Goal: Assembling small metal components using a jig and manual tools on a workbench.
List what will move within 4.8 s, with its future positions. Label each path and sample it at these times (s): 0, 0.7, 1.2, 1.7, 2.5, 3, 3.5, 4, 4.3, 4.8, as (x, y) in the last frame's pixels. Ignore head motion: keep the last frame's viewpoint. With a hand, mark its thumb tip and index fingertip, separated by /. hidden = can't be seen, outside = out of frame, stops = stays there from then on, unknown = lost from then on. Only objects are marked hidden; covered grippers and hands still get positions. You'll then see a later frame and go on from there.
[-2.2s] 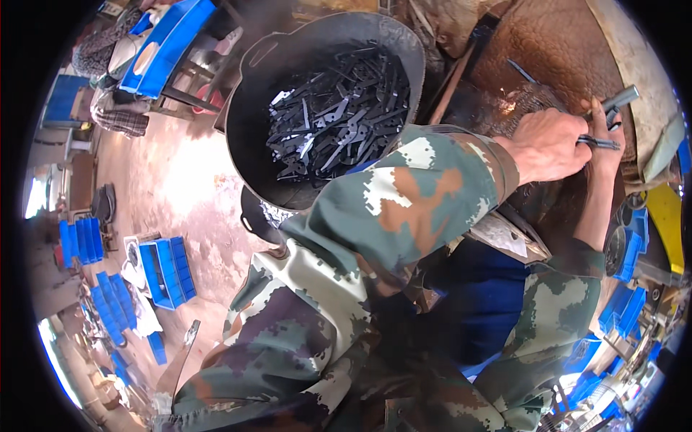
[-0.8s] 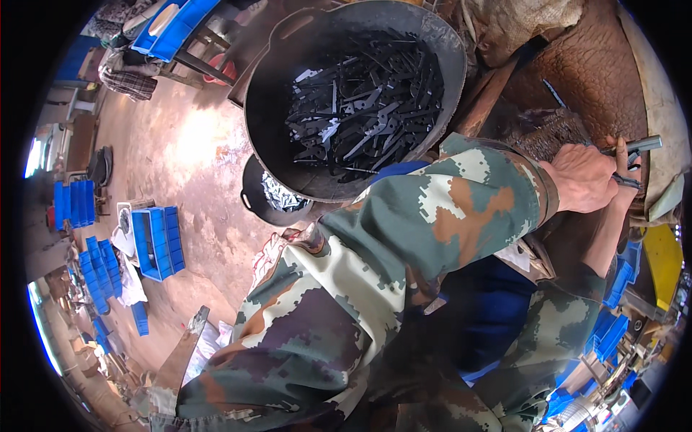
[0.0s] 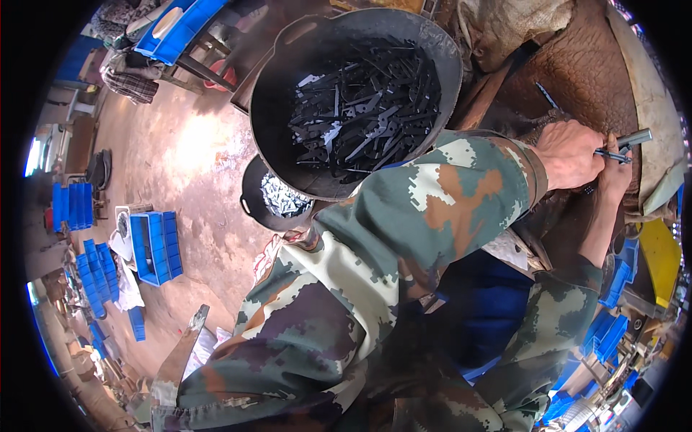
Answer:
hinged metal jig with lever handle: (622, 141) (571, 202) (538, 227) (525, 216) stops
stack of black plier halves: (625, 153) (597, 223) (545, 259) (579, 224) (595, 226) (601, 236) (600, 245) (593, 220) (594, 231) (597, 236)
dark steel plier half: (547, 96) hidden hidden hidden (583, 199) (595, 218) (604, 227) (594, 179) (553, 147) (538, 159)
small bunch of black plier halves: (612, 154) (603, 145) (565, 170) (553, 133) (547, 129) (545, 140) (550, 143) (582, 159) (544, 132) (533, 147)
left hand: (595, 161)/(593, 153) (589, 153)/(586, 141) (545, 159)/(540, 151) (547, 143)/(542, 143) (543, 129)/(544, 135) (536, 141)/(531, 146) (542, 149)/(535, 149) (583, 175)/(582, 169) (543, 141)/(536, 136) (528, 152)/(529, 149)
right hand: (611, 135)/(611, 135) (581, 203)/(584, 192) (527, 257)/(529, 236) (590, 193)/(583, 188) (601, 200)/(598, 189) (615, 219)/(612, 192) (619, 231)/(618, 202) (600, 188)/(597, 183) (604, 200)/(598, 194) (606, 208)/(600, 202)

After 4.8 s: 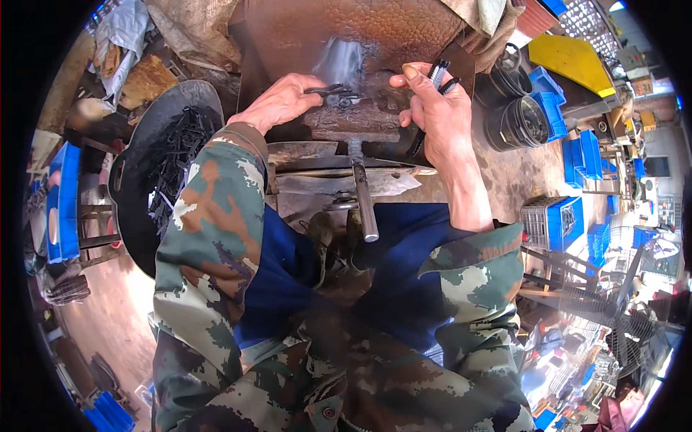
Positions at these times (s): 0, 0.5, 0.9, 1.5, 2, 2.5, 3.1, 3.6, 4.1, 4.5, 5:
hinged metal jig with lever handle: (355, 151) (355, 151) (353, 145) (356, 77) (361, 54) (362, 56) (361, 55) (361, 47) (345, 116) (350, 144) (353, 152)
stack of black plier halves: (432, 99) (425, 130) (414, 105) (394, 63) (391, 20) (388, 16) (391, 18) (384, 18) (379, 116) (374, 164) (426, 100)
small bunch of black plier halves: (322, 90) (307, 68) (294, 64) (292, 35) (304, 33) (304, 34) (308, 26) (303, 25) (299, 38) (320, 75) (334, 63)
left hand: (318, 99)/(323, 94) (306, 81)/(302, 82) (294, 77)/(291, 80) (295, 49)/(295, 57) (300, 46)/(298, 46) (301, 47)/(296, 48) (300, 39)/(290, 34) (302, 39)/(297, 44) (312, 47)/(302, 60) (314, 82)/(310, 81) (331, 75)/(329, 82)
right hand: (411, 68)/(406, 69) (398, 131)/(393, 125) (377, 197)/(354, 178) (362, 44)/(369, 44) (361, 11)/(371, 9) (358, 9)/(368, 10) (362, 9)/(376, 11) (357, 11)/(367, 13) (359, 137)/(356, 116) (370, 172)/(353, 155) (404, 76)/(398, 76)

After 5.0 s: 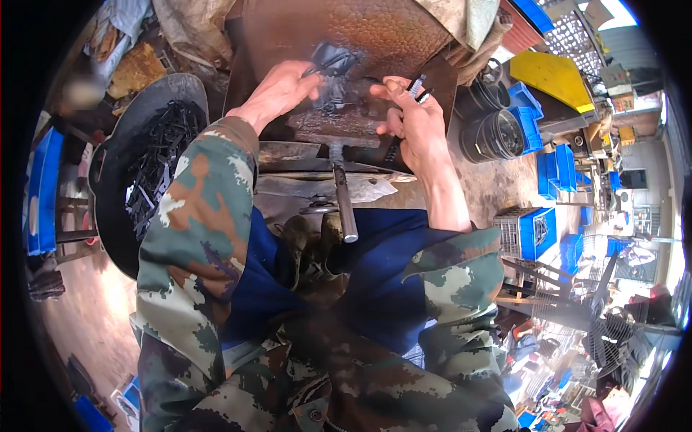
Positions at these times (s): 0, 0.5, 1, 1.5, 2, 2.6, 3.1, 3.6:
hinged metal jig with lever handle: (335, 151) (335, 151) (335, 151) (335, 151) (335, 151) (335, 151) (339, 146) (364, 66)
stack of black plier halves: (409, 108) (395, 101) (405, 123) (398, 132) (398, 133) (390, 150) (380, 175) (415, 33)
dark steel plier half: (330, 89) (363, 80) (378, 94) (388, 93) (406, 107) hidden hidden hidden
small bunch of black plier halves: (322, 67) (335, 57) (316, 92) (321, 94) hidden hidden hidden hidden
dark steel plier half: hidden hidden hidden hidden (328, 96) (311, 94) hidden hidden
dark steel plier half: hidden hidden hidden hidden hidden (302, 61) (307, 45) (315, 24)
left hand: (318, 78)/(314, 85) (338, 73)/(336, 87) (303, 100)/(308, 101) (306, 101)/(312, 99) (304, 93)/(309, 91) (287, 75)/(286, 81) (309, 63)/(306, 64) (300, 42)/(305, 42)
right hand: (389, 84)/(383, 83) (376, 72)/(374, 72) (402, 80)/(392, 90) (422, 82)/(411, 89) (429, 89)/(414, 93) (369, 152)/(363, 143) (362, 179)/(355, 155) (378, 28)/(380, 28)

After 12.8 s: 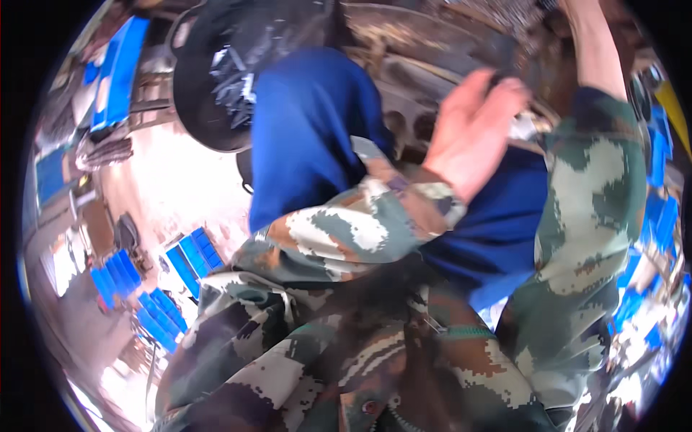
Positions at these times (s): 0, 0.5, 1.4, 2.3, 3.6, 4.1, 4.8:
hinged metal jig with lever handle: hidden hidden (498, 45) (515, 44) (515, 44) (486, 45) outside
stack of black plier halves: hidden hidden (503, 102) (570, 18) (593, 82) (520, 116) hidden

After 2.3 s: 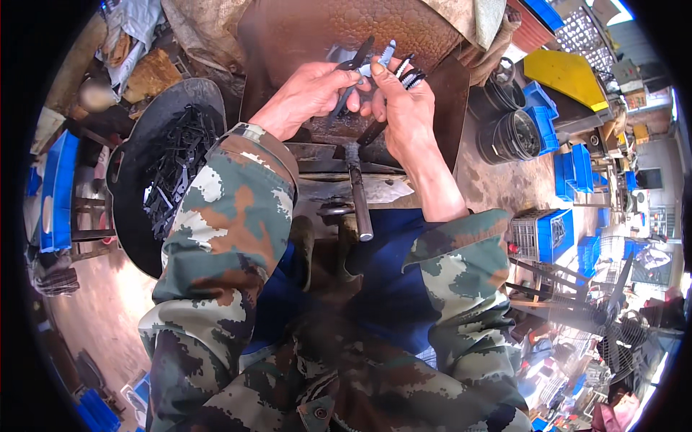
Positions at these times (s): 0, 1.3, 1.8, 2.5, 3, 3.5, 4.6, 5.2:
hinged metal jig with lever handle: (353, 154) (353, 154) (334, 162) (365, 66) (364, 63) (355, 62) stops
stack of black plier halves: (391, 103) (420, 141) (378, 194) (420, 33) (418, 30) (398, 47) (394, 56) (388, 60)
dark steel plier half: (351, 70) hidden hidden (303, 49) stops
dark steel plier half: hidden hidden hidden hidden hidden hidden (154, 148) (215, 87)
left hand: (355, 75)/(363, 89) (320, 96)/(319, 94) (313, 80)/(306, 89) (348, 54)/(347, 55) (330, 45)/(332, 48) (189, 178)/(182, 179) (159, 161)/(155, 152) (205, 97)/(229, 86)
right hand: (375, 66)/(369, 65) (400, 110)/(400, 116) (360, 203)/(351, 182) (383, 26)/(385, 28) (387, 19)/(387, 22) (370, 14)/(369, 22) (372, 18)/(366, 25) (366, 23)/(365, 29)

